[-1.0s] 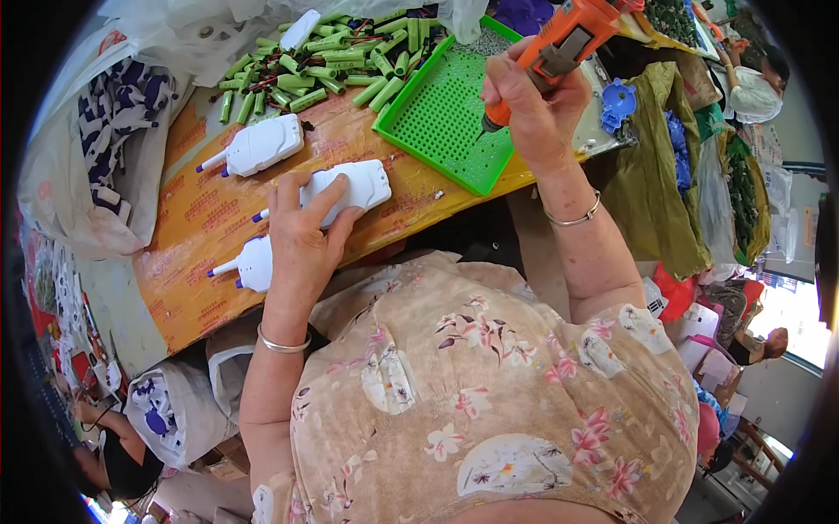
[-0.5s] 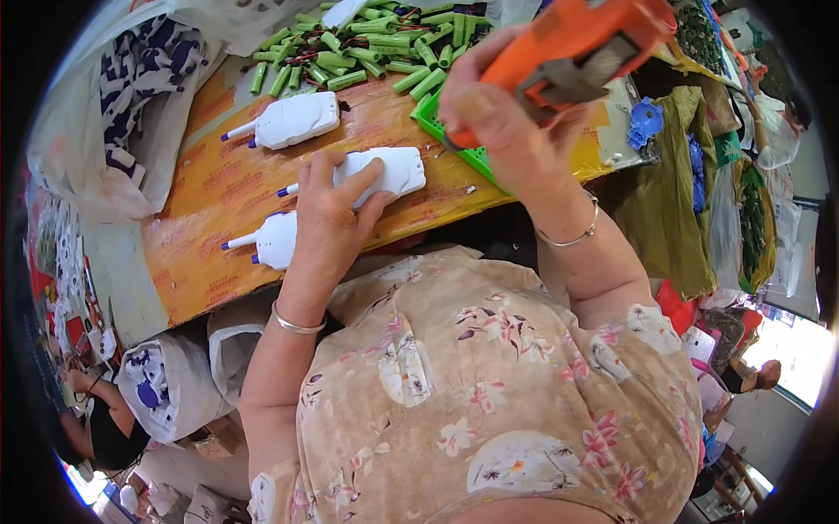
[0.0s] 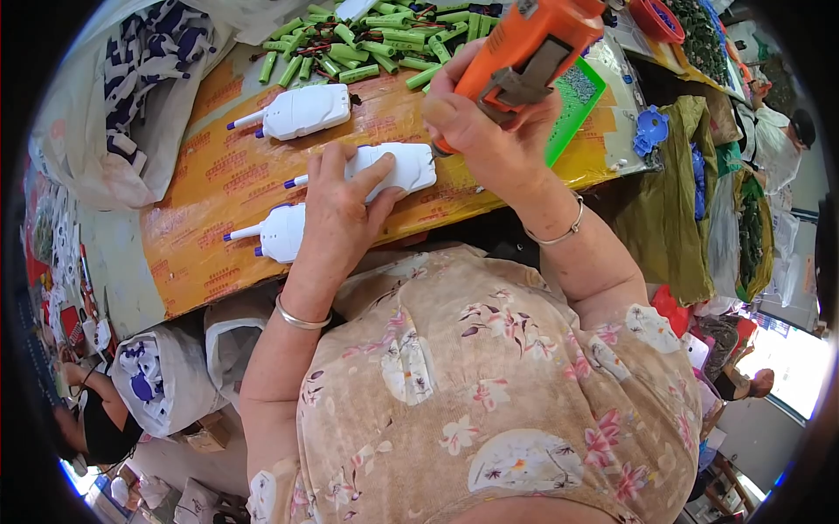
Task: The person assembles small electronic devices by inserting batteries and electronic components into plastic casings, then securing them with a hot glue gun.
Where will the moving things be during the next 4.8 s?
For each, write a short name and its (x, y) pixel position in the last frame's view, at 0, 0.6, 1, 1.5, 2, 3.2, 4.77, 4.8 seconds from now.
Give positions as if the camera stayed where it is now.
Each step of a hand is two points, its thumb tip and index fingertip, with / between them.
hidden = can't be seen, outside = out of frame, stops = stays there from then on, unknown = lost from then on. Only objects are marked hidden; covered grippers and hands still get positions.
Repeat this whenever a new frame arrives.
orange electric screwdriver: (522, 63) (524, 55) (614, 85) (615, 68) (617, 73) (550, 67) outside outside
white and purple toy walkie-talkie: (385, 172) (374, 167) (284, 180) (275, 181) stops
white and purple toy walkie-talkie: (305, 111) (305, 111) (305, 111) (381, 139) (407, 156) (409, 154) (306, 178) (294, 179)
white and purple toy walkie-talkie: (285, 233) (285, 233) (285, 233) (285, 233) (285, 233) (285, 233) (273, 262) (272, 269)
left hand: (389, 192)/(388, 158) (376, 187)/(377, 155) (286, 168)/(273, 139) (379, 163)/(379, 125) (406, 183)/(408, 148) (407, 180)/(412, 146) (294, 272)/(266, 235) (294, 278)/(265, 241)
right hand: (424, 104)/(444, 77) (438, 91)/(452, 76) (548, 95)/(556, 74) (557, 77)/(566, 64) (562, 75)/(573, 63) (470, 89)/(481, 80) (308, 174)/(308, 147) (287, 171)/(291, 148)

